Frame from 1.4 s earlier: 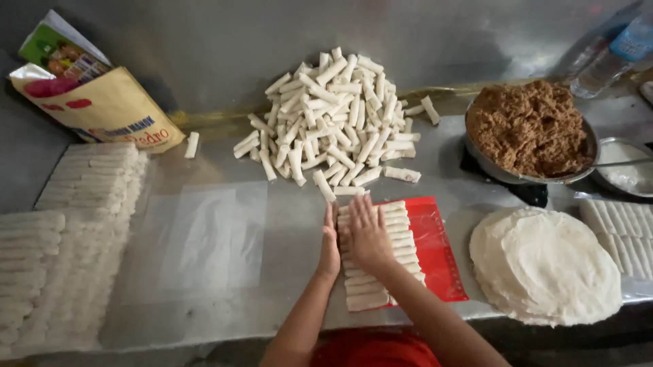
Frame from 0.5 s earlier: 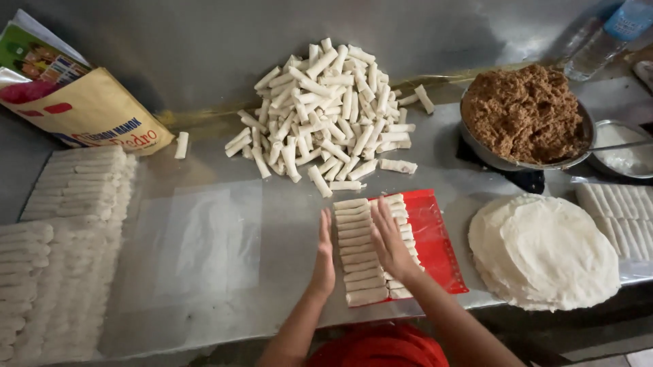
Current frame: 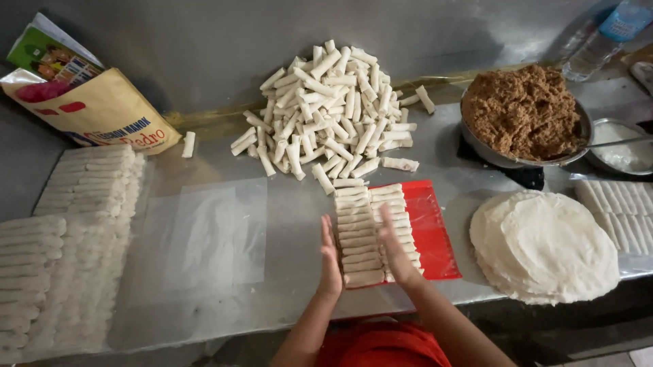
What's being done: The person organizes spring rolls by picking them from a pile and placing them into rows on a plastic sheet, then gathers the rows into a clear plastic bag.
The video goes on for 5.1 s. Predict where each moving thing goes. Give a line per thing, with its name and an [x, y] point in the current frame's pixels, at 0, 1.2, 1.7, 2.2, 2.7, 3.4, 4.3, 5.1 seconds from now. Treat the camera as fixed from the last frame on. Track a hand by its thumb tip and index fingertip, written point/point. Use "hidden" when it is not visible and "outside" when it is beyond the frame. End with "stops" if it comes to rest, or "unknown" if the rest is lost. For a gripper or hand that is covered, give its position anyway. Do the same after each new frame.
rows of spring rolls on red sheet: [377, 236] [374, 230] [374, 232] [373, 231] [374, 230] [379, 234] [366, 232] [365, 225]
white spring roll: [322, 178] [322, 178] [322, 178] [322, 178] [322, 178] [318, 170] [391, 182] [382, 262]
left hand: [323, 249]/[321, 219] [361, 277]/[353, 258] [371, 258]/[350, 228] [372, 240]/[348, 209] [372, 224]/[346, 193] [390, 227]/[374, 194] [363, 208]/[358, 189] [372, 274]/[372, 254]
right hand: [383, 230]/[386, 206] [381, 268]/[374, 256] [371, 248]/[368, 227] [366, 230]/[365, 212] [362, 214]/[361, 198] [314, 177]/[326, 171] [392, 184]/[380, 176] [392, 264]/[394, 262]

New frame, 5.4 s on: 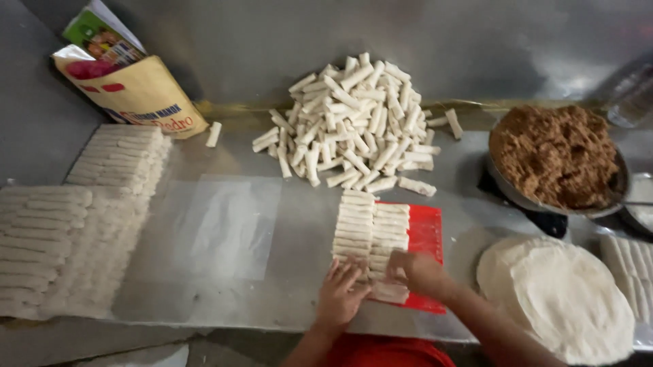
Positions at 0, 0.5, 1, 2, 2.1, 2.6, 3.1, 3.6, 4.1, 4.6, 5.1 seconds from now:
white spring roll: hidden [313, 155] [375, 165] [416, 153] [415, 157] [393, 273] [388, 282] stops
white spring roll: hidden hidden hidden hidden hidden hidden hidden hidden [398, 147] [409, 206] [391, 267]
left hand: [371, 285]/[372, 283] [377, 288]/[368, 285] [376, 296]/[372, 286] [378, 294]/[379, 282] [378, 294]/[377, 286] [380, 302]/[361, 261] [378, 300]/[367, 263] [383, 299]/[381, 281] [381, 297]/[381, 281] [383, 297]/[381, 281] [384, 303]/[361, 256]
right hand: [392, 274]/[392, 273] [302, 163]/[314, 168] [384, 174]/[375, 169] [413, 162]/[413, 151] [419, 169]/[410, 155] [402, 275]/[394, 268] [402, 293]/[391, 279] [416, 217]/[403, 216] [394, 170]/[385, 163] [415, 205]/[410, 201] [408, 271]/[399, 272]

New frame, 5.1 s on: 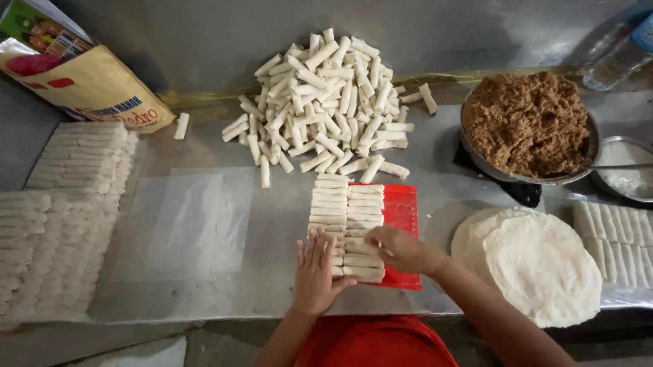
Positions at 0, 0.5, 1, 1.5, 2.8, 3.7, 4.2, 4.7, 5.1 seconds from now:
pair of white spring rolls: hidden hidden hidden hidden hidden [317, 117] [326, 195] [352, 223] [361, 222]
left hand: [358, 281]/[333, 237] [358, 277]/[333, 237] [358, 277]/[334, 237] [355, 276]/[354, 249] [365, 274]/[353, 235] [365, 277]/[354, 239] [330, 213]/[330, 211] [356, 235]/[351, 233] [361, 222]/[350, 230]
right hand: [380, 248]/[372, 250] [369, 256]/[363, 254] [368, 253]/[363, 253] [382, 234]/[376, 242] [362, 241]/[359, 244] [335, 133]/[316, 122] [343, 210]/[334, 204] [365, 237]/[355, 219] [373, 220]/[371, 235]

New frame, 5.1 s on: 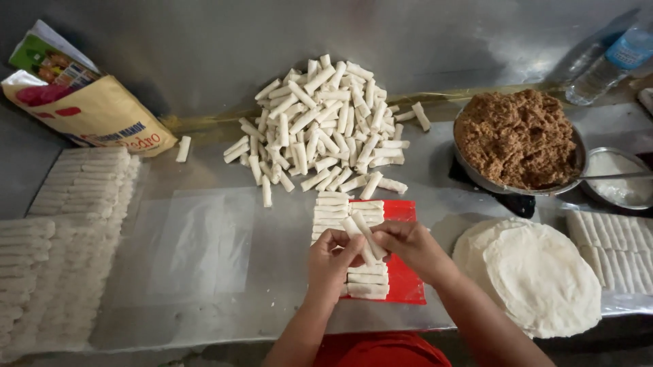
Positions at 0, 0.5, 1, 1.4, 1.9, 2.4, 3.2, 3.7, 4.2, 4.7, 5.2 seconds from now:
pair of white spring rolls: [362, 238] [361, 236] [360, 248] [367, 250] stops
pair of white spring rolls: hidden hidden hidden hidden [313, 140] [310, 175] [357, 237] [359, 233] [363, 229] [368, 235] [368, 235]
left hand: [361, 237]/[351, 246] [359, 237]/[344, 215] [373, 294]/[341, 235] [367, 288]/[353, 243] [372, 290]/[350, 245] [326, 246]/[318, 227] [355, 236]/[349, 229] [359, 231]/[351, 230] [369, 258]/[339, 216] [374, 265]/[359, 224] [373, 262]/[358, 223]
right hand: [374, 235]/[372, 250] [366, 255]/[364, 235] [365, 254]/[362, 242] [366, 232]/[369, 237] [282, 167]/[306, 140] [310, 189]/[308, 172] [361, 237]/[366, 220] [364, 245]/[369, 227] [367, 236]/[367, 222] [371, 205]/[367, 206] [339, 85]/[323, 76]

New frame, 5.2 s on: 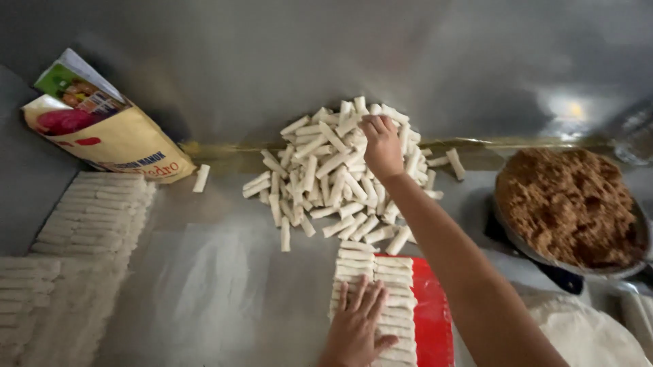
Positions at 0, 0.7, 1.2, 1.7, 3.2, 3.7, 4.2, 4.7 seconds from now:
handful of white spring rolls: [369, 120] [340, 135] [360, 142] [310, 142] [411, 287] [415, 299] [416, 305] [398, 269]
left hand: [403, 340]/[386, 288] [401, 341]/[386, 290] [367, 328]/[358, 301] [336, 334]/[330, 317] [407, 301]/[399, 281] [422, 320]/[400, 294] [418, 311]/[405, 294] [402, 319]/[367, 257]
right hand: [375, 132]/[359, 122] [345, 146]/[337, 129] [353, 150]/[363, 144] [322, 172]/[288, 157] [411, 296]/[415, 273] [420, 306]/[421, 283] [418, 313]/[422, 292] [407, 282]/[401, 257]

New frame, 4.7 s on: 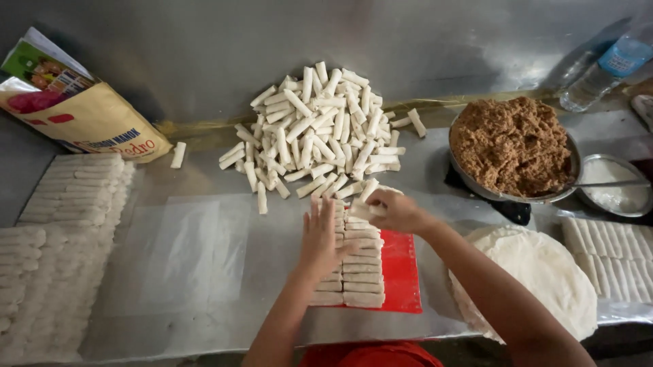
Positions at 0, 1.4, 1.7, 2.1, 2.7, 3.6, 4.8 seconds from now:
handful of white spring rolls: [363, 212] [363, 201] [356, 221] [366, 230] [366, 230] [366, 230] hidden
white spring roll: hidden hidden hidden hidden [331, 176] [369, 200] [353, 214]
left hand: [363, 245]/[332, 199] [370, 245]/[355, 209] [367, 249]/[358, 219] [369, 250]/[357, 214] [369, 250]/[353, 216] [382, 241]/[362, 211] [351, 225]/[338, 201]
right hand: [372, 223]/[366, 203] [368, 204]/[359, 199] [357, 218]/[353, 216] [363, 213]/[362, 218] [349, 200]/[333, 184] [380, 207]/[379, 200] [352, 225]/[348, 211]

